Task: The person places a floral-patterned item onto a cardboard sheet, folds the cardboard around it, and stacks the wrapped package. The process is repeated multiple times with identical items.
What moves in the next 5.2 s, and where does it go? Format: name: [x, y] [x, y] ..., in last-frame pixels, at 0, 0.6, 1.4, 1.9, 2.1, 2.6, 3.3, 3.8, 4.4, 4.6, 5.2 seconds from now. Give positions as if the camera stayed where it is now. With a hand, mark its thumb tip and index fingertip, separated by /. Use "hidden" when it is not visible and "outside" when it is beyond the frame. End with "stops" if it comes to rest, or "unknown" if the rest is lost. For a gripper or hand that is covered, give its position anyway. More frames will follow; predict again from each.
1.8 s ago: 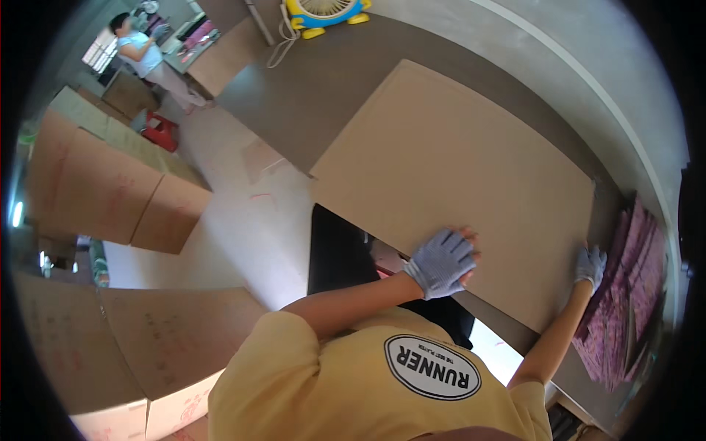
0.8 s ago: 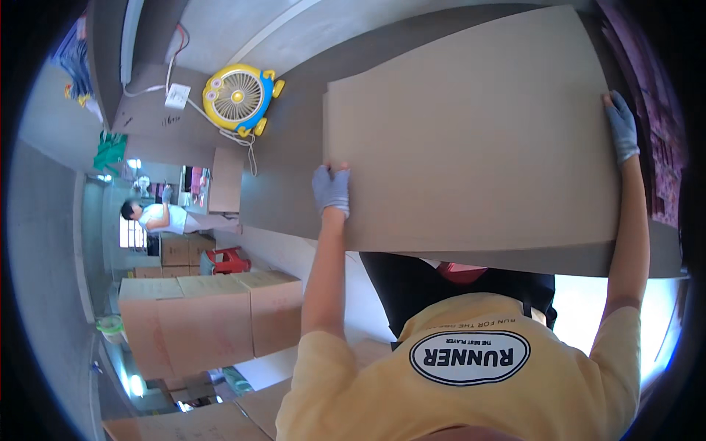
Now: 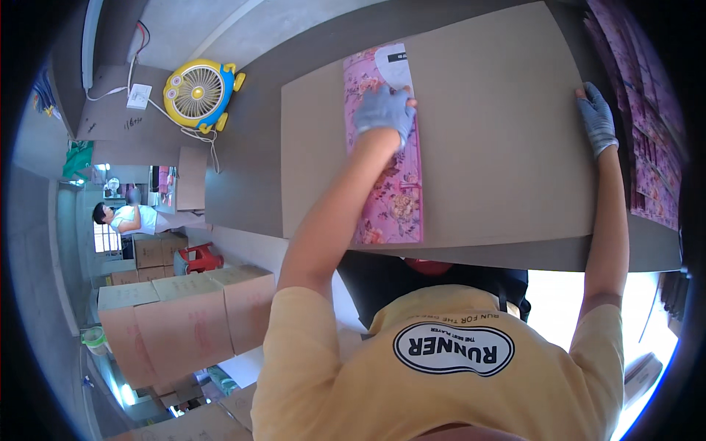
pink floral shirt-print cardboard sheet: [458, 138] [468, 133] [452, 147] [451, 163] [444, 160] [433, 139] [438, 151] [429, 138] [465, 142] [456, 133] [476, 138]
left hand: [414, 104]/[404, 89] [423, 86]/[397, 67] [408, 77]/[398, 66] [421, 80]/[417, 65] [420, 82]/[415, 65] [429, 90]/[414, 66] [422, 101]/[407, 76] [428, 96]/[411, 72] [465, 92]/[442, 69] [468, 94]/[444, 69] [448, 94]/[433, 74]
right hand: [574, 88]/[581, 83] [584, 87]/[594, 82] [428, 118]/[424, 86] [422, 116]/[430, 85] [448, 150]/[447, 116] [451, 171]/[452, 131] [444, 45]/[436, 28] [477, 201]/[475, 160] [465, 67]/[455, 45] [444, 38]/[437, 23] [486, 26]/[482, 9]

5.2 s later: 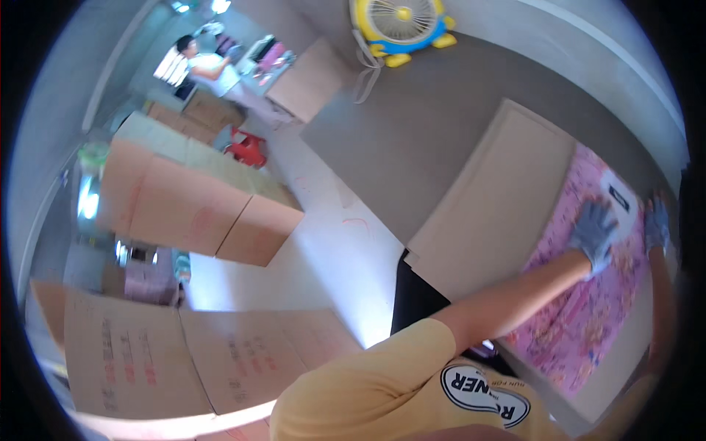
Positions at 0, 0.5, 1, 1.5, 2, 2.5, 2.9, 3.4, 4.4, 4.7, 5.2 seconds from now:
pink floral shirt-print cardboard sheet: [585, 281] [593, 297] [590, 304] [587, 273] [573, 265] [561, 297] [571, 297] [573, 286] [566, 306] [586, 309] [581, 320]
left hand: [612, 250]/[615, 223] [607, 233]/[612, 203] [589, 269]/[602, 244] [531, 372]/[557, 348] [543, 375]/[558, 358] [539, 377]/[561, 358] [542, 370]/[560, 356] [536, 372]/[549, 359] [544, 373]/[562, 359] [538, 378]/[561, 358] [491, 403]/[501, 405]
right hand: [651, 205]/[658, 190] [533, 380]/[555, 357] [513, 373]/[534, 353] [588, 304]/[593, 283] [540, 108]/[550, 87] [505, 189]/[509, 148] [456, 290]/[443, 254] [445, 286]/[446, 246] [515, 182]/[524, 151] [437, 297]/[441, 265] [523, 348]/[528, 325]

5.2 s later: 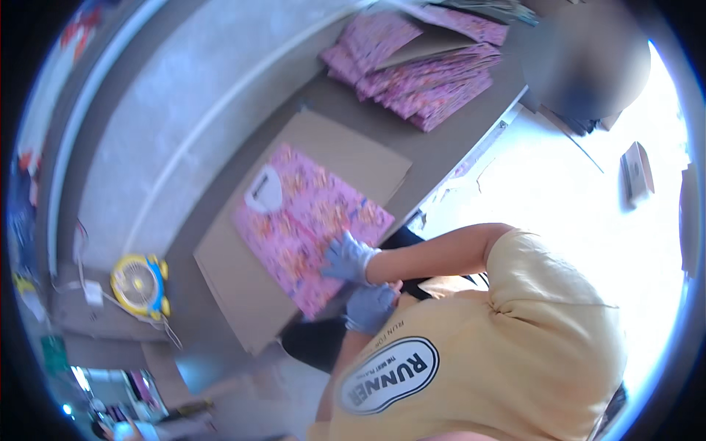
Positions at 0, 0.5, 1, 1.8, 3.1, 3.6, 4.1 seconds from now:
pink floral shirt-print cardboard sheet: [309, 226] [367, 67] [412, 47] [404, 47] stops
pink floral shirt-print cardboard sheet: [243, 281] [243, 281] [243, 281] [292, 227] [302, 212] [306, 221] [308, 249]
left hand: [397, 296]/[399, 285] [397, 294]/[397, 284] [386, 286]/[385, 278] [332, 272]/[323, 261] [276, 205]/[258, 203] [279, 216]/[260, 216] [213, 291]/[222, 286]
right hand: [344, 273]/[326, 270] [435, 54]/[408, 28] [430, 74]/[422, 51] [347, 127]/[352, 118] [367, 117]/[357, 107] [363, 126]/[356, 116] [348, 152]/[326, 139]

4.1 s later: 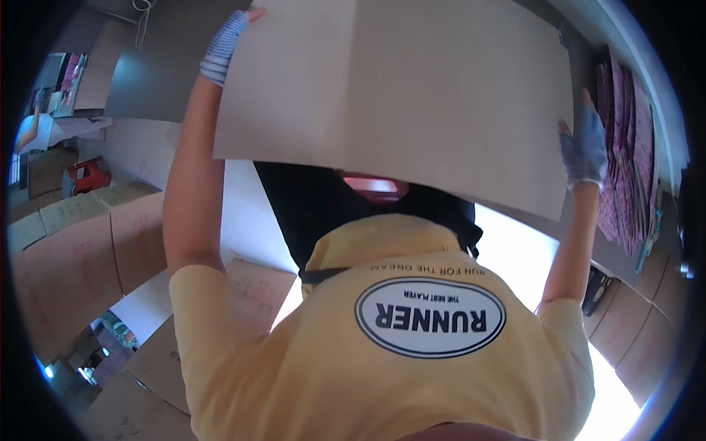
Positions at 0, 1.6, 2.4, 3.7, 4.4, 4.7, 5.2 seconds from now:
pink floral shirt-print cardboard sheet: [403, 88] [433, 95] [452, 63] [447, 77] [454, 93] [453, 85] [446, 91]
left hand: [251, 11]/[268, 15] [433, 22]/outside [456, 76]/[432, 30] [459, 98]/[448, 59] [409, 165]/[402, 118] [408, 165]/[401, 121] [408, 169]/[408, 133]
right hand: [558, 120]/[569, 94] [366, 90]/[343, 79] [460, 111]/[460, 110] outside outside [309, 17]/outside outside

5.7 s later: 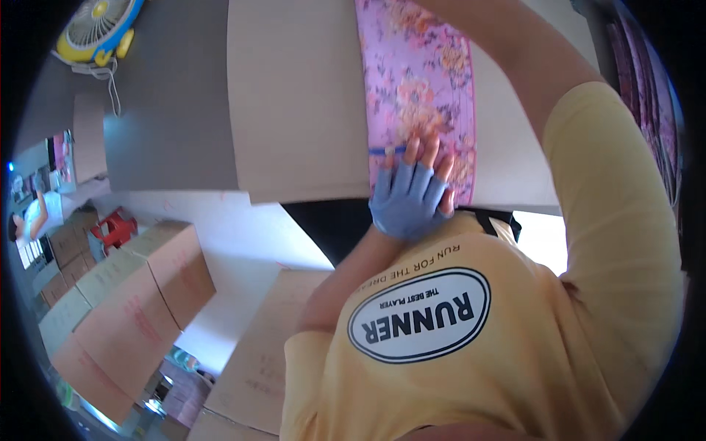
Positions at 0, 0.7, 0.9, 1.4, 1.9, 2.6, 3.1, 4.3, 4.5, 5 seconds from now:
pink floral shirt-print cardboard sheet: [469, 94] [471, 85] [478, 71] [468, 90] [468, 110] [487, 89] [479, 85] [486, 110] [485, 79] [491, 108]
left hand: [446, 188]/[446, 153] [454, 197]/[459, 170] [453, 202]/[459, 174] [453, 206]/[457, 179] [452, 199]/[457, 174] [454, 205]/[454, 181] [472, 170]/[475, 136] [479, 151]/[479, 110] [458, 149]/[459, 111] [411, 201]/[375, 136]
right hand: outside [323, 113]/[295, 83] [335, 164]/[300, 134] outside [284, 4]/outside [317, 218]/[276, 189] [285, 5]/outside [335, 236]/[299, 232] [343, 220]/[308, 203] [518, 158]/[528, 125]

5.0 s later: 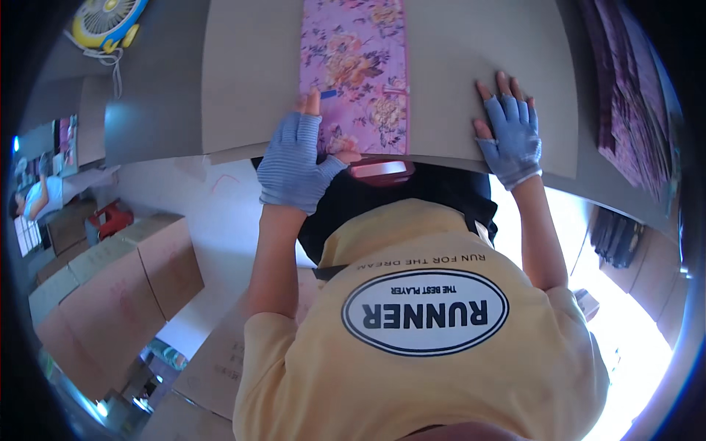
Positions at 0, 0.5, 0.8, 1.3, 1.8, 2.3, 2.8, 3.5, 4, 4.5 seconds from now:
pink floral shirt-print cardboard sheet: [430, 61] [381, 51] [398, 35] [437, 48] [439, 65] [452, 82] [422, 76] [412, 56] [413, 46] [406, 60]
left hand: [355, 158]/[312, 92] [262, 124]/[260, 120] [284, 125]/[278, 123] [335, 107]/[334, 90] outside outside outside outside [412, 2]/outside [413, 4]/outside
right hand: [478, 117]/[483, 82] [473, 117]/[479, 81] [475, 118]/[478, 83] [471, 124]/[475, 85] [565, 104]/[584, 95] [606, 89]/[604, 63] [418, 104]/[421, 58] [414, 110]/[412, 65] [435, 89]/[424, 49] outside

